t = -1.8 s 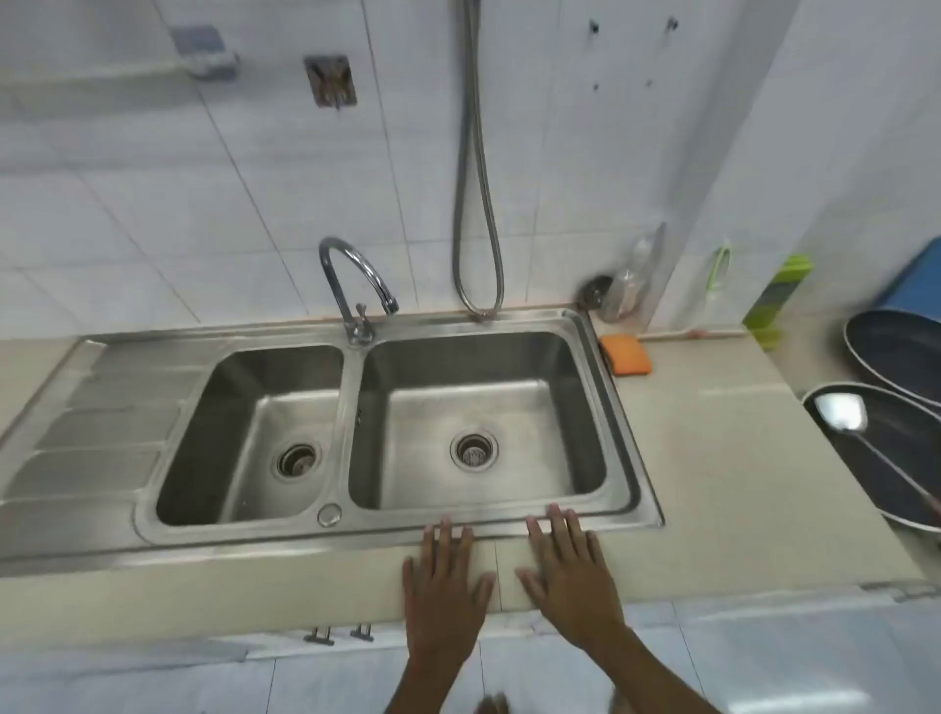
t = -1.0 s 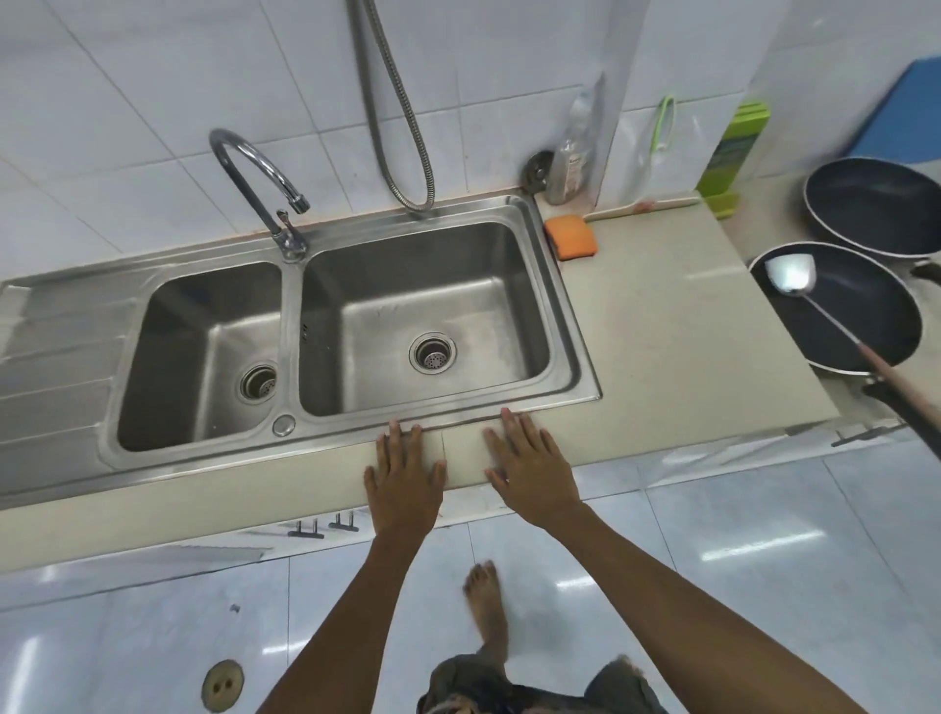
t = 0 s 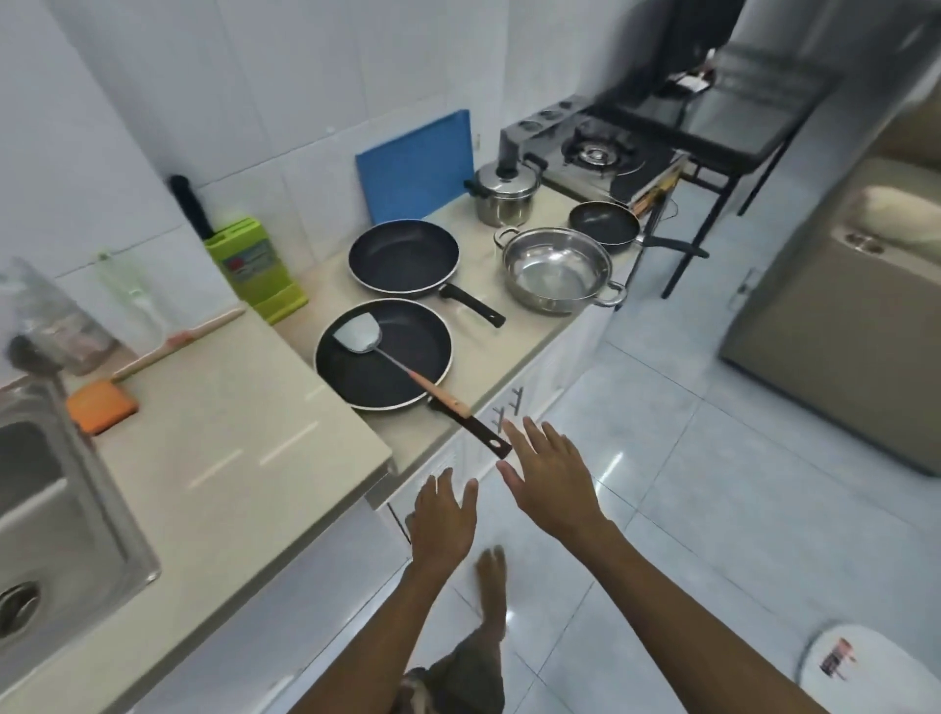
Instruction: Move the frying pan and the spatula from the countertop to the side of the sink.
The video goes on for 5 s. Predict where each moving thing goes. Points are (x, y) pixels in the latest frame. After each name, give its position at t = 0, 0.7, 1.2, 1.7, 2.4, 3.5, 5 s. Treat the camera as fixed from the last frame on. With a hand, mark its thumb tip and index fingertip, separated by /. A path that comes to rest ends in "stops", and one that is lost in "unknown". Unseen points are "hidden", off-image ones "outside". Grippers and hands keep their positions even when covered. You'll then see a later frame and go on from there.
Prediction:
large black frying pan: (385, 358) (385, 358) (389, 351) (393, 342) (359, 334) hidden hidden
metal spatula with wooden handle: (400, 365) (400, 365) (405, 377) (407, 363) (372, 359) outside hidden
large black frying pan: (404, 258) (404, 258) (405, 255) (410, 249) (403, 191) outside hidden
left hand: (472, 479)/(450, 469) (452, 418)/(482, 421) (451, 423)/(490, 426) (458, 411)/(492, 414) (438, 434)/(467, 443) outside unknown
right hand: (501, 464)/(511, 425) (483, 307)/(493, 302) (457, 303)/(465, 312) (465, 283)/(473, 301) (482, 248)/(477, 265) outside unknown

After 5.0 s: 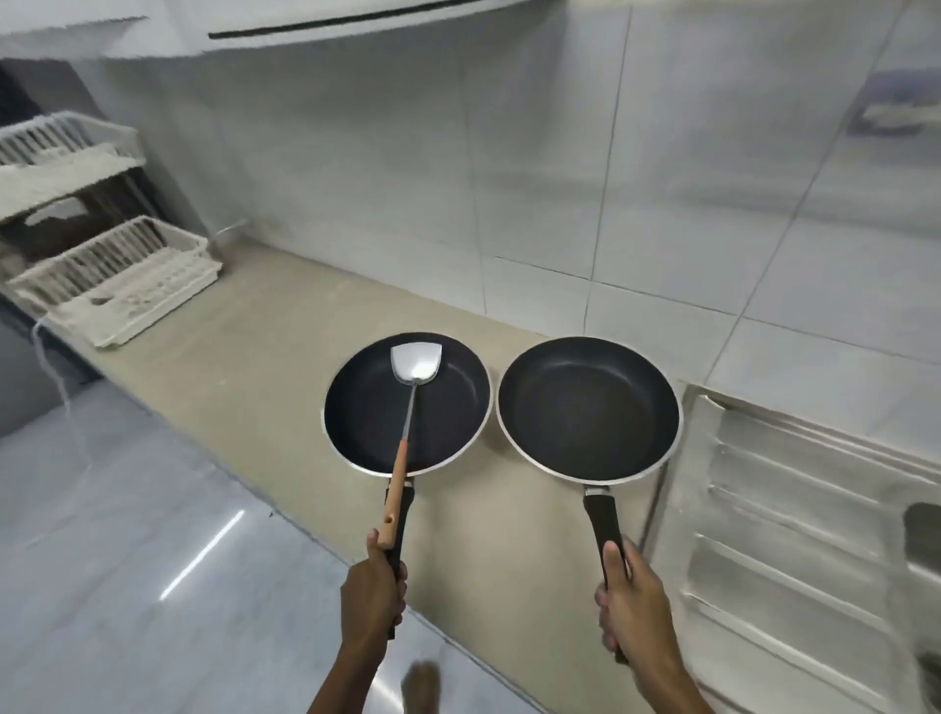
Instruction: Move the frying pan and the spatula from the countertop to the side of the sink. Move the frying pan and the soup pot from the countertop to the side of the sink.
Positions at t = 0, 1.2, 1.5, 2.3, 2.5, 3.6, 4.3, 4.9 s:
large black frying pan: (407, 408) (311, 286) (320, 279) (315, 285) (313, 289) hidden hidden hidden
metal spatula with wooden handle: (406, 431) (395, 357) (399, 347) (396, 347) (396, 348) hidden hidden hidden
large black frying pan: (588, 409) (547, 394) (547, 385) (543, 383) (542, 383) (558, 394) stops
left hand: (370, 532)/(403, 586) (344, 408)/(347, 449) (349, 395)/(350, 433) (348, 393)/(349, 430) (341, 400)/(346, 437) outside unknown
right hand: (610, 545)/(597, 529) (480, 474)/(485, 473) (483, 459)/(481, 462) (477, 456)/(471, 468) (476, 460)/(464, 483) outside unknown

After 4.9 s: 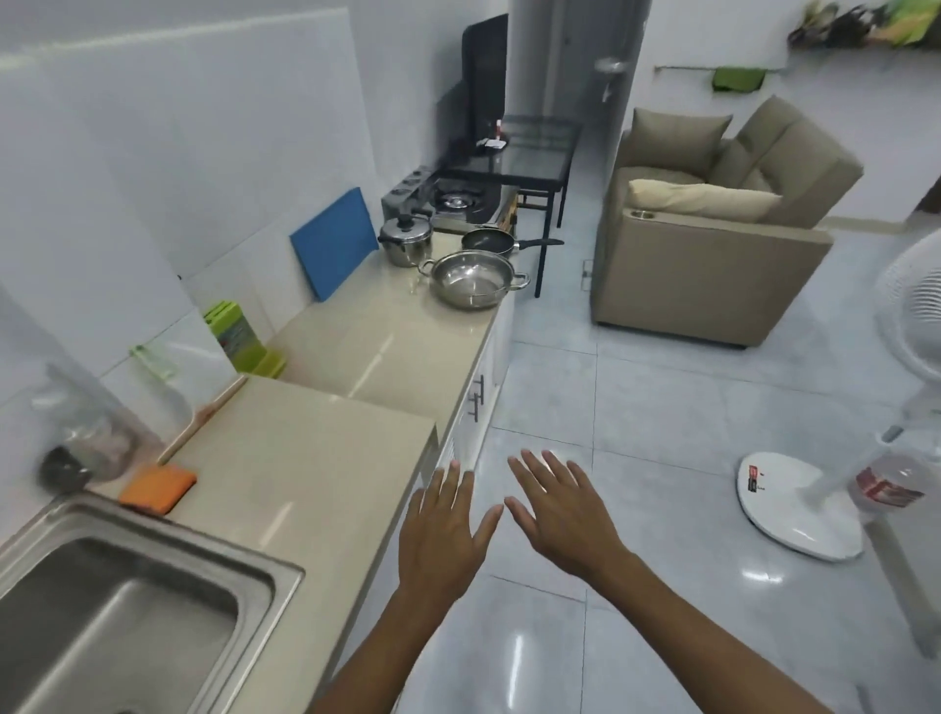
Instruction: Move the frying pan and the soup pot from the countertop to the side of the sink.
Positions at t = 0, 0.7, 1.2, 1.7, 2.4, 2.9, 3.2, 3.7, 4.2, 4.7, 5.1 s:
wide open steel pot: (473, 278) (473, 278) (473, 278) (475, 274) (475, 269) (490, 271) (499, 292) (543, 349) (537, 571) outside hidden
small black frying pan: (488, 241) (488, 241) (488, 241) (492, 237) (487, 248) (479, 252) (462, 263) (421, 303) (329, 480) outside outside
left hand: (501, 508)/(472, 472) (536, 289)/(518, 286) (520, 270)/(522, 287) (519, 272)/(527, 272) (520, 267)/(511, 272) (537, 272)/(526, 280) (550, 295)/(538, 301) (594, 349)/(581, 363) (593, 535)/(579, 571) outside unknown
right hand: (511, 500)/(515, 465) (548, 291)/(552, 290) (557, 247)/(552, 242) (543, 227)/(540, 226) (530, 238)/(524, 242) (524, 233)/(516, 237) (511, 242)/(504, 248) (489, 283)/(487, 292) (412, 424)/(416, 434) outside outside

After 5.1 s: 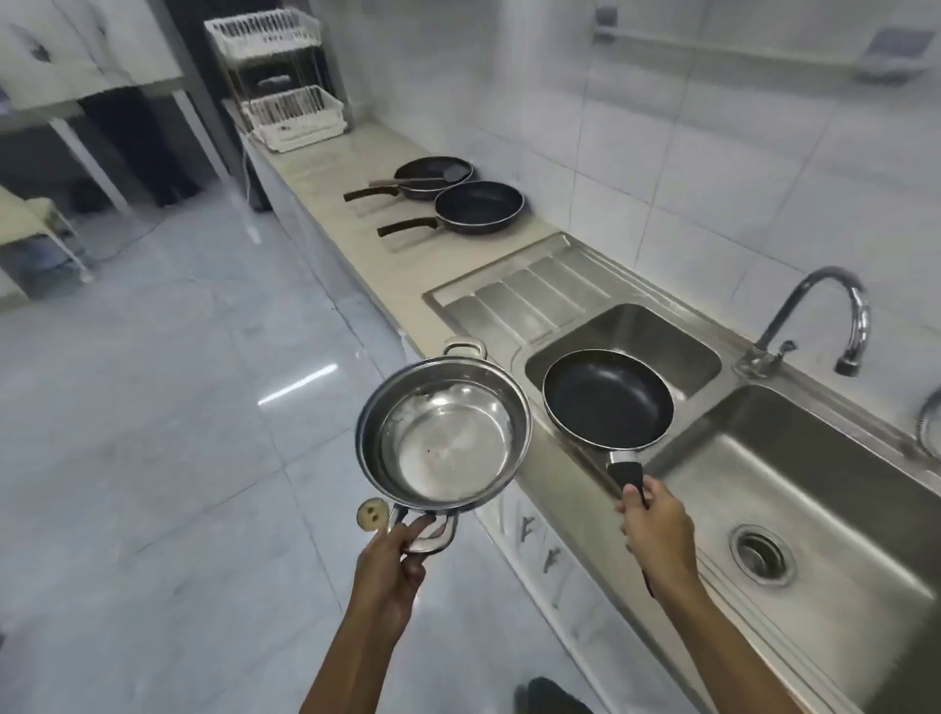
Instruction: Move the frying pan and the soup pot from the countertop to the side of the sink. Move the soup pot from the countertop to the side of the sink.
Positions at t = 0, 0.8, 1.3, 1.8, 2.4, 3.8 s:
wide open steel pot: (443, 434) (464, 217) (478, 196) (491, 193) (495, 192) (487, 215)
small black frying pan: (607, 399) (555, 240) (554, 231) (562, 231) (563, 229) (552, 245)
left hand: (421, 530)/(418, 505) (435, 280)/(446, 276) (449, 254)/(459, 251) (463, 246)/(471, 246) (468, 242)/(475, 245) (475, 415)/(493, 405)
right hand: (626, 487)/(621, 485) (549, 303)/(557, 307) (536, 295)/(546, 298) (542, 297)/(551, 296) (543, 293)/(553, 297) (489, 434)/(511, 426)

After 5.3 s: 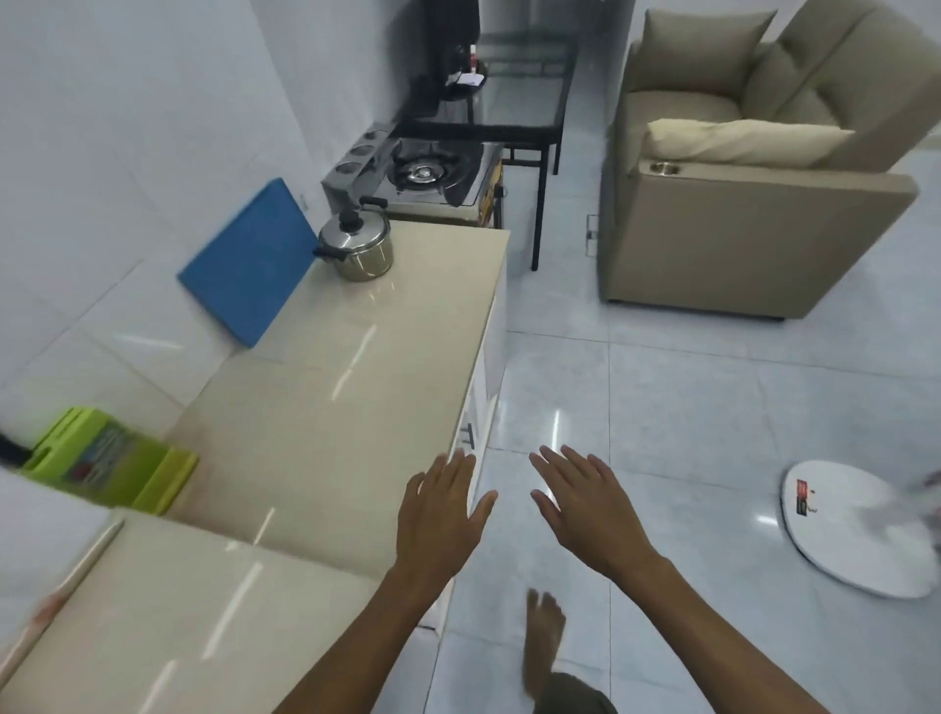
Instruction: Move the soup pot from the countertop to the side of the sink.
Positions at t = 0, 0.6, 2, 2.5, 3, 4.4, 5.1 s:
lidded steel pot with black handles: (356, 244) (356, 244) (365, 240) (357, 255) (436, 426) hidden hidden
left hand: (493, 496)/(471, 463) (445, 275)/(424, 271) (348, 242)/(336, 250) (359, 257)/(341, 261) (531, 427)/(513, 462) unknown
right hand: (539, 498)/(538, 463) (481, 266)/(477, 251) (383, 189)/(372, 191) (359, 191)/(343, 192) (367, 326)/(345, 339) unknown

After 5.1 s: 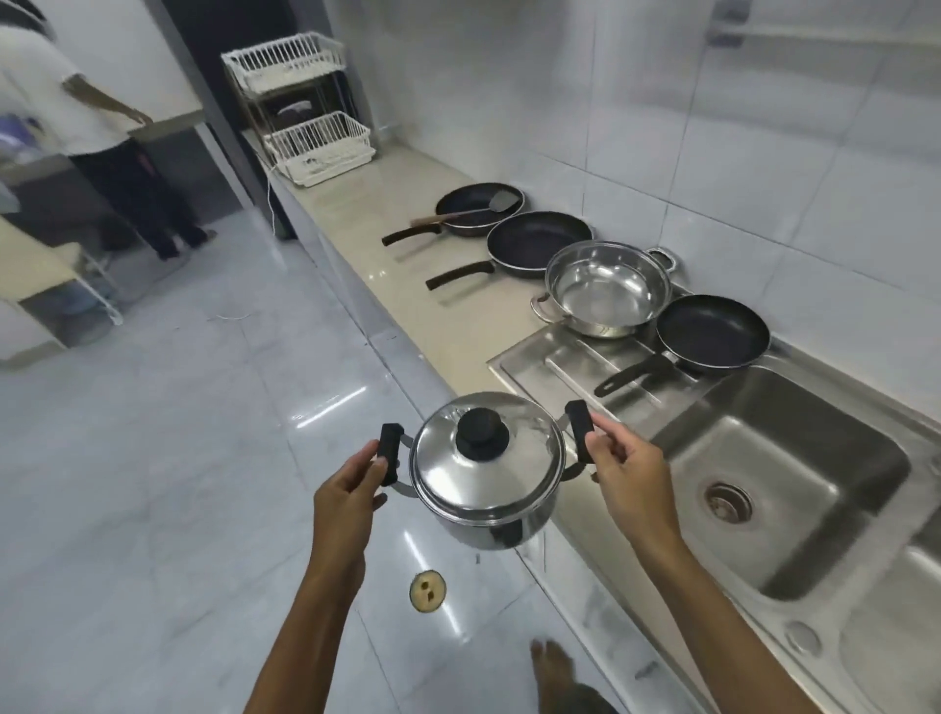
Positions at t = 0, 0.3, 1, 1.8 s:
lidded steel pot with black handles: (485, 467) (464, 356) (459, 284) (466, 279)
left hand: (382, 458)/(379, 439) (387, 349)/(387, 338) (409, 276)/(413, 268) (418, 273)/(421, 266)
right hand: (592, 433)/(588, 410) (543, 343)/(543, 324) (516, 296)/(525, 282) (518, 289)/(530, 280)

